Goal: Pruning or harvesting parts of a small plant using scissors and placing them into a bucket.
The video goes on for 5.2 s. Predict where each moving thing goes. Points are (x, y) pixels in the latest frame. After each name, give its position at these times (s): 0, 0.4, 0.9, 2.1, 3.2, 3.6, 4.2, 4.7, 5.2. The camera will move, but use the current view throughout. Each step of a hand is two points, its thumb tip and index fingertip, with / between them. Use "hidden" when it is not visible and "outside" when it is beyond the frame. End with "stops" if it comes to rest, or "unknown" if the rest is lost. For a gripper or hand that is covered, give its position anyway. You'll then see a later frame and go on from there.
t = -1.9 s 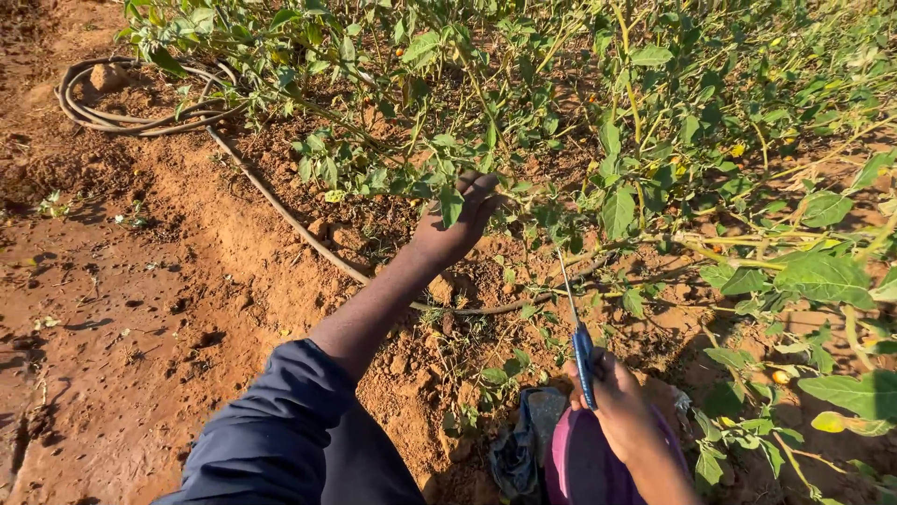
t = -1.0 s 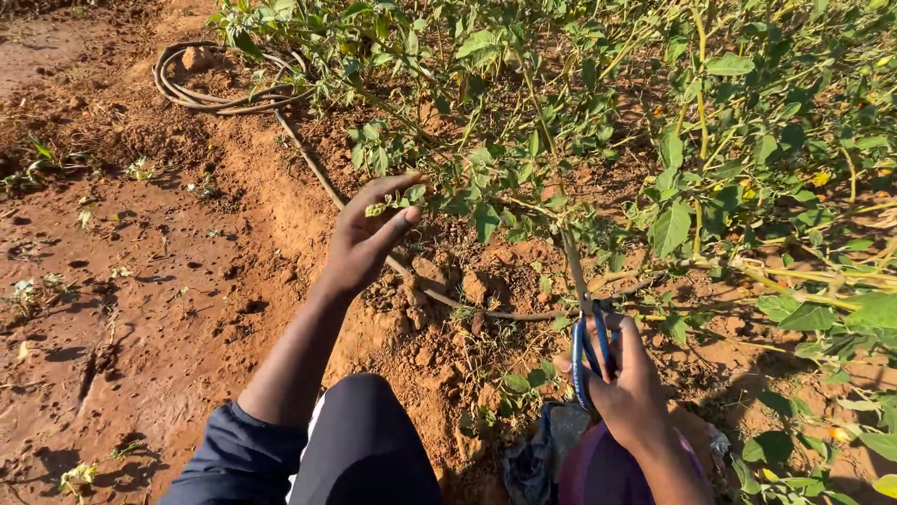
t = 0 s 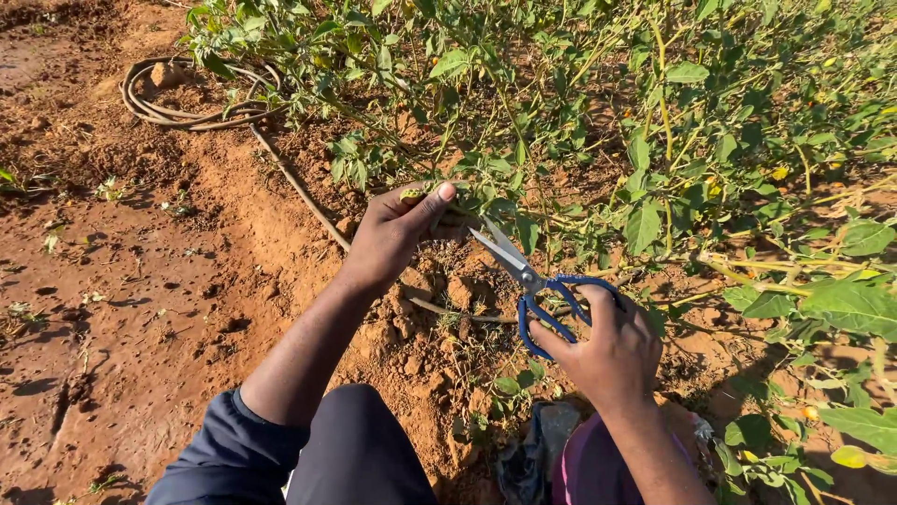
blue-handled scissors: (531, 282) (520, 271) (509, 272) (504, 264) (595, 312) (602, 338) (597, 312) (611, 314) (611, 310)
leafy green plant branch: (484, 199) (492, 202) (493, 200) (502, 199) (504, 282) (515, 305) (533, 303) (550, 306) (552, 302)
left hand: (443, 190)/(464, 196) (452, 201)/(472, 202) (440, 194)/(465, 177) (447, 201)/(465, 174) (458, 304)/(483, 305) (501, 365)/(510, 353) (550, 384)/(554, 361) (562, 388)/(577, 368) (565, 392)/(582, 370)
right hand: (536, 322)/(578, 290) (525, 309)/(562, 285) (514, 310)/(541, 298) (504, 303)/(529, 301) (615, 357)/(622, 342) (647, 391)/(652, 322) (636, 351)/(657, 284) (663, 368)/(674, 294) (676, 353)/(679, 290)

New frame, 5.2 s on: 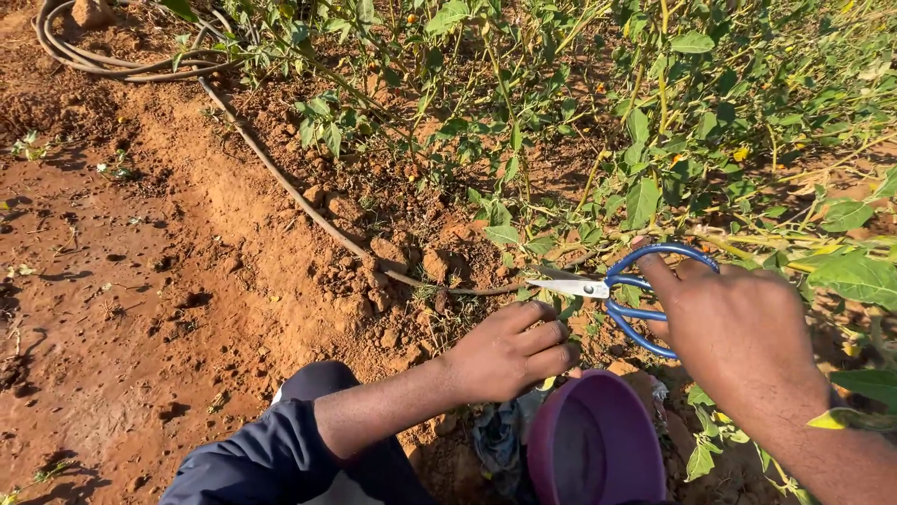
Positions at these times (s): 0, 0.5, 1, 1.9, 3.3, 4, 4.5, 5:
blue-handled scissors: (600, 289) (594, 286) (576, 291) (617, 288) (607, 276) (590, 282) (597, 290) (588, 272)
leafy green plant branch: (544, 281) (538, 281) (524, 278) (448, 212) (394, 175) (498, 143) (507, 142) (522, 141)
left hand: (555, 368)/(572, 348) (559, 364)/(573, 345) (550, 368)/(566, 353) (371, 237)/(396, 230) (438, 188)/(446, 202) (500, 190)/(499, 189) (508, 188)/(504, 193) (514, 192)/(512, 191)
right hand: (660, 330)/(667, 270) (673, 312)/(659, 274) (654, 317)/(652, 292) (643, 332)/(634, 331) (606, 305)/(618, 285) (596, 326)/(616, 285) (611, 326)/(640, 290) (601, 306)/(628, 272)

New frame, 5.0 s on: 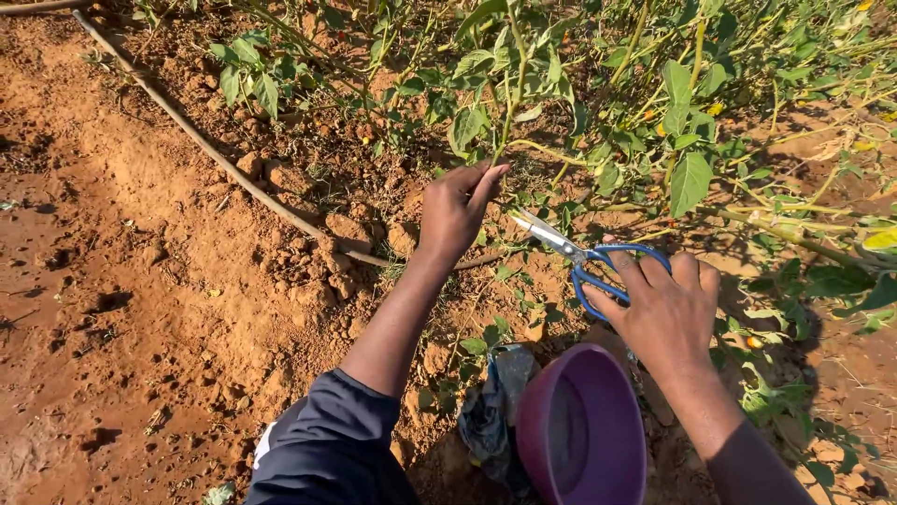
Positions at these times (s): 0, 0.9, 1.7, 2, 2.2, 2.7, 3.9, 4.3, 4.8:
blue-handled scissors: (577, 255) (574, 257) (504, 253) (480, 249) (490, 238) (484, 221) (503, 236) (546, 255) (597, 303)
leafy green plant branch: (509, 115) (488, 115) (341, 165) (345, 187) (340, 181) (349, 181) (349, 178) (345, 174) (361, 176)
left hand: (502, 173)/(496, 171) (496, 166)/(494, 165) (363, 161)/(384, 163) (354, 174)/(376, 172) (365, 171)/(384, 169) (374, 173)/(395, 173) (367, 170)/(390, 169) (372, 166)/(395, 168) (400, 163)/(418, 163)
right hand: (591, 291)/(619, 256) (585, 288)/(604, 267) (483, 279)/(506, 276) (458, 270)/(492, 266) (466, 259)/(502, 262) (466, 244)/(491, 246) (497, 251)/(500, 275) (533, 272)/(530, 262) (584, 332)/(588, 329)

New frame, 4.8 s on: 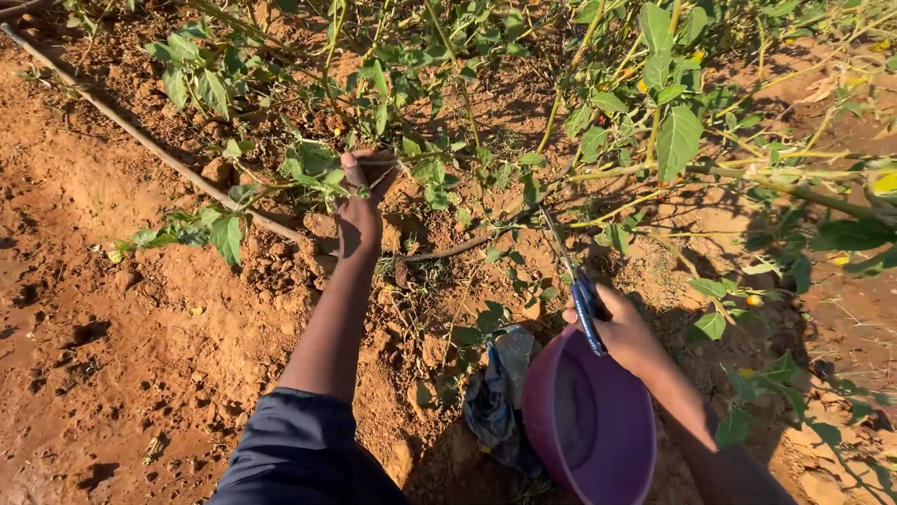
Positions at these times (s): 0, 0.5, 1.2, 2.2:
blue-handled scissors: (576, 282) (605, 376) (612, 372) (605, 362)
leafy green plant branch: (315, 175) (316, 167) (333, 152) (344, 153)
left hand: (350, 160)/(372, 156) (349, 161)/(383, 154) (425, 182)/(427, 165) (511, 277)/(514, 262)
right hand: (565, 314)/(569, 310) (604, 416)/(612, 400) (609, 413)/(615, 394) (612, 391)/(613, 393)

